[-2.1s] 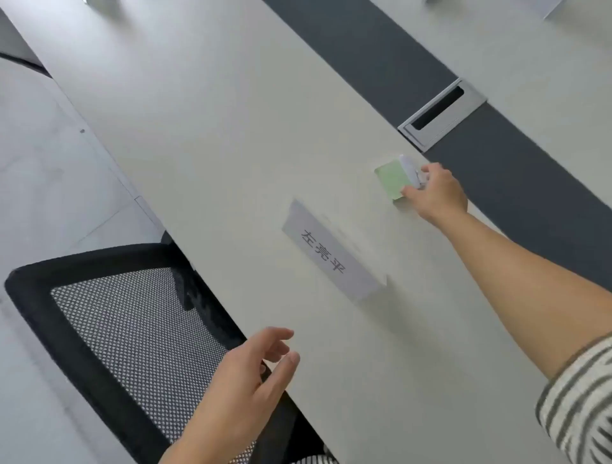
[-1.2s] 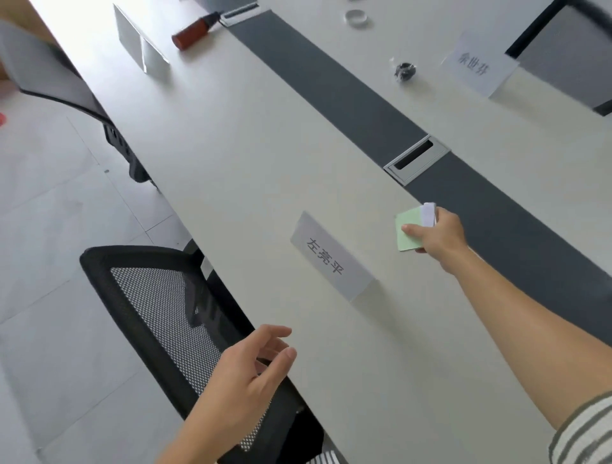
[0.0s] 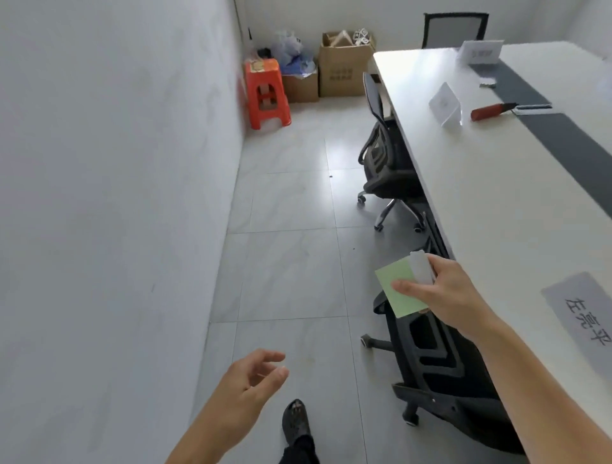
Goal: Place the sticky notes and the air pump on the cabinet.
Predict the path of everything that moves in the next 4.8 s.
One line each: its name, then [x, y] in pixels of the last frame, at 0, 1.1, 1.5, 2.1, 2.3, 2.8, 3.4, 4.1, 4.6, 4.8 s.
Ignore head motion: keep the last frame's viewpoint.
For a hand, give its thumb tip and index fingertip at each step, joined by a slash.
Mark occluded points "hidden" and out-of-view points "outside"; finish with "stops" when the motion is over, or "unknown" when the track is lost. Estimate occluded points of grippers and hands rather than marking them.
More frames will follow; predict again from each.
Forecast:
green sticky note pad: [405, 284] [402, 93] [407, 68] [460, 86] [471, 92] [472, 112] [469, 105] [397, 52] [388, 39] [396, 34]
red and black air pump: [492, 111] [492, 111] [492, 111] [492, 111] [492, 111] [492, 111] [493, 86] [371, 26] [359, 20] [373, 10]
left hand: [290, 369]/[291, 361] [326, 110]/[328, 110] [343, 68]/[345, 69] [419, 55]/[422, 58] [446, 59]/[447, 63] [497, 107]/[495, 102] [493, 85]/[495, 82] [376, 24]/[377, 23] [365, 17]/[366, 17] [378, 8]/[379, 7]
right hand: [391, 282]/[397, 272] [395, 91]/[400, 90] [403, 66]/[408, 66] [457, 83]/[462, 85] [469, 89]/[473, 92] [470, 108]/[473, 113] [469, 99]/[470, 110] [397, 50]/[399, 53] [388, 37]/[389, 39] [396, 31]/[397, 34]

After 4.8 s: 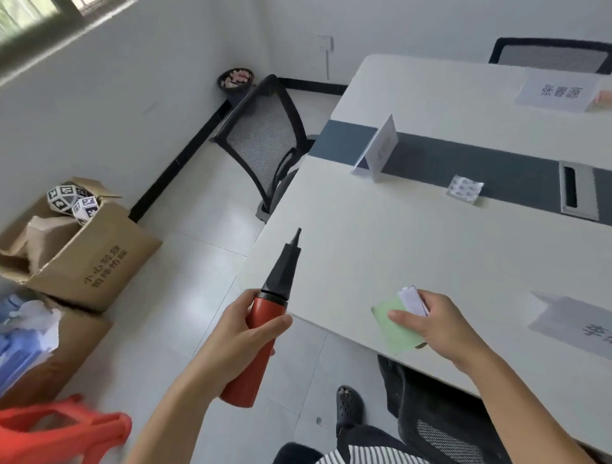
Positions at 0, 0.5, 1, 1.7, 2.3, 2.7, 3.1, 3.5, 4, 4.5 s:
green sticky note pad: [400, 319] [381, 241] [448, 189] [447, 185] [399, 195] [324, 283] outside outside hidden hidden
red and black air pump: [264, 323] [262, 207] [315, 172] [345, 166] [300, 154] [263, 204] [289, 348] outside outside hidden
small white patterned note pad: [465, 188] [465, 188] [465, 188] [465, 180] [415, 185] [352, 272] outside outside hidden hidden
left hand: [291, 319]/[281, 306] [279, 208]/[276, 200] [330, 173]/[327, 167] [360, 166]/[357, 161] [312, 158]/[311, 151] [269, 214]/[275, 203] [286, 373]/[299, 360] outside unknown
right hand: [389, 312]/[395, 313] [374, 234]/[381, 237] [444, 176]/[451, 184] [446, 177]/[486, 170] [398, 186]/[405, 186] [327, 271]/[347, 275] outside outside unknown

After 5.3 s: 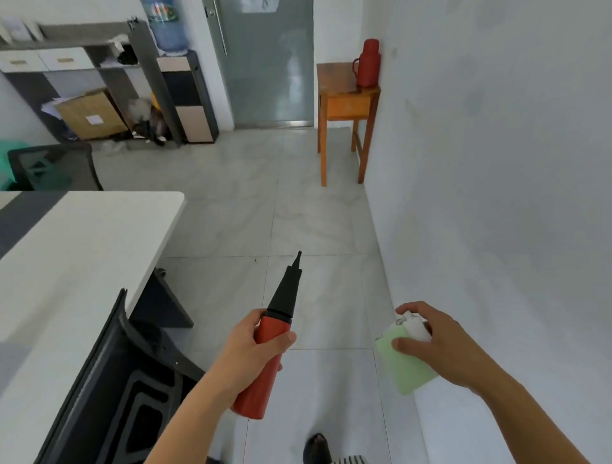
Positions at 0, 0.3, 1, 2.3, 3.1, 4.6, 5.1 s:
green sticky note pad: [406, 356] [369, 239] [281, 116] [145, 67] [100, 50] [67, 32] [65, 36]
red and black air pump: [271, 339] [270, 219] [221, 116] [103, 65] [56, 37] [39, 15] [48, 18]
small white patterned note pad: [406, 320] [369, 218] [277, 105] [141, 60] [98, 44] [70, 27] [69, 36]
left hand: [294, 336]/[282, 318] [287, 225]/[279, 215] [229, 121]/[223, 121] [110, 70]/[106, 72] [64, 42]/[60, 43] [45, 19]/[41, 16] [54, 26]/[50, 20]
right hand: [392, 344]/[393, 316] [358, 230]/[360, 214] [274, 110]/[272, 104] [139, 63]/[137, 60] [95, 46]/[95, 43] [64, 28]/[66, 27] [64, 32]/[69, 31]

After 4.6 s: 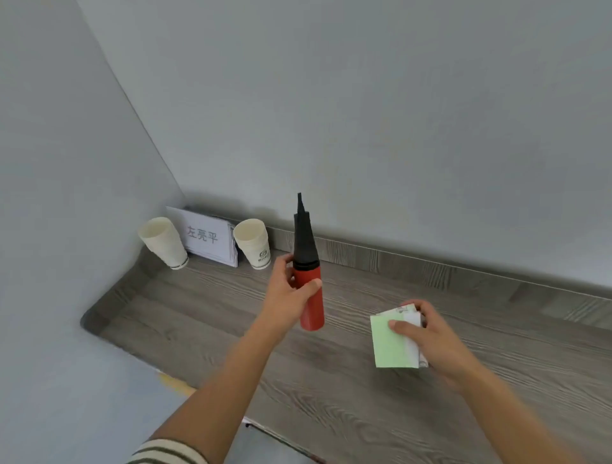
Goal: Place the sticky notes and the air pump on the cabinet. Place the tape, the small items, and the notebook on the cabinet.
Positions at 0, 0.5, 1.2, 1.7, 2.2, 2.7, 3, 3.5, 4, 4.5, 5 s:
green sticky note pad: [396, 340] [343, 274] [338, 273] [333, 270] [338, 270] [338, 270] hidden hidden hidden hidden hidden
red and black air pump: [307, 271] [313, 230] [310, 231] [311, 231] [311, 231] [311, 231] hidden hidden hidden hidden hidden
small white patterned note pad: [408, 310] [356, 280] [339, 289] [336, 285] [345, 284] [345, 284] hidden hidden hidden hidden hidden
left hand: [319, 283]/[303, 257] [321, 250]/[313, 226] [311, 253]/[312, 231] [301, 257]/[302, 235] [239, 308]/[247, 302] outside outside unknown
right hand: [390, 323]/[396, 312] [344, 266]/[358, 259] [331, 292]/[342, 278] [331, 284]/[346, 261] [330, 327]/[334, 313] [299, 430]/[289, 414] outside unknown

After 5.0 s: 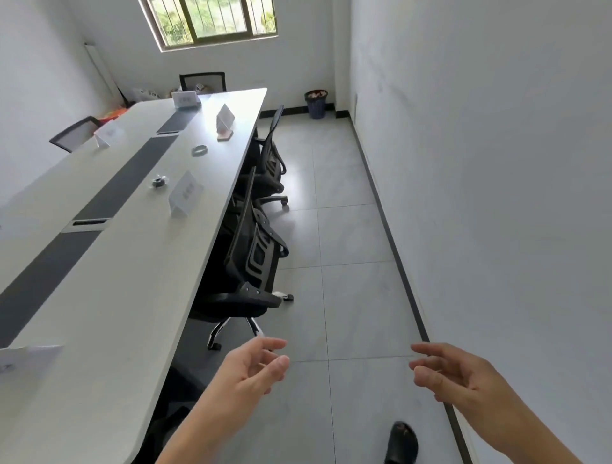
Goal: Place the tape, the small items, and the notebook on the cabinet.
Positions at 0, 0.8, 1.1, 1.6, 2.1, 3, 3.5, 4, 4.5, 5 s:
small clear bag of dark clips: [159, 182] [159, 182] [159, 182] [159, 182] [159, 182] [158, 181] [166, 191] [196, 158] [202, 149] [215, 147]
white tape roll: [199, 150] [199, 150] [199, 150] [199, 150] [199, 150] [199, 150] [199, 150] [200, 149] [204, 146] [218, 137]
left hand: [290, 359]/[288, 348] [300, 156]/[298, 155] [285, 121]/[284, 123] [271, 98]/[268, 99] [231, 112]/[229, 113] [161, 161]/[150, 167] [164, 177]/[163, 178] [193, 144]/[192, 141] [197, 128]/[199, 136] [211, 131]/[213, 133]
right hand: [416, 377]/[407, 353] [355, 154]/[352, 150] [326, 121]/[323, 118] [291, 92]/[287, 92] [247, 97]/[243, 97] [194, 117]/[190, 117] [201, 130]/[199, 131] [196, 142]/[195, 142] [200, 137]/[200, 139] [211, 128]/[214, 131]

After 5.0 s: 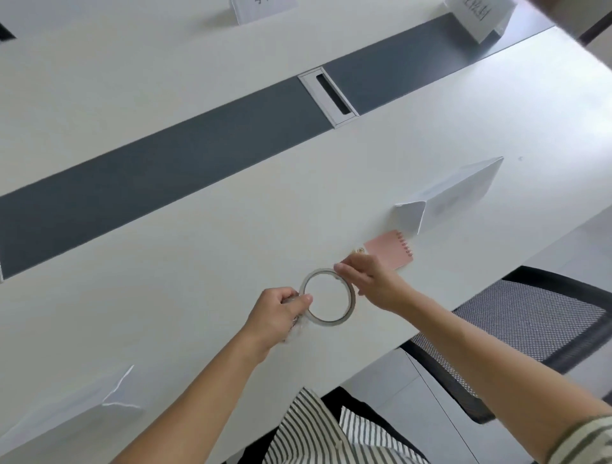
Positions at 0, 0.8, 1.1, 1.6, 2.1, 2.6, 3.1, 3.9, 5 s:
small clear bag of dark clips: [293, 314] [298, 300] [310, 299] [267, 347] outside outside hidden hidden hidden
white tape roll: [327, 297] [332, 278] [339, 279] [335, 319] hidden hidden hidden hidden hidden
pink spiral notebook: [386, 252] [393, 259] [370, 271] [352, 304] outside outside hidden hidden hidden
left hand: [311, 295]/[304, 311] [315, 276]/[309, 298] [329, 276]/[316, 301] [282, 335]/[278, 340] outside unknown
right hand: [336, 268]/[339, 273] [391, 236]/[381, 250] [367, 253]/[355, 252] [340, 306]/[333, 297] outside outside unknown

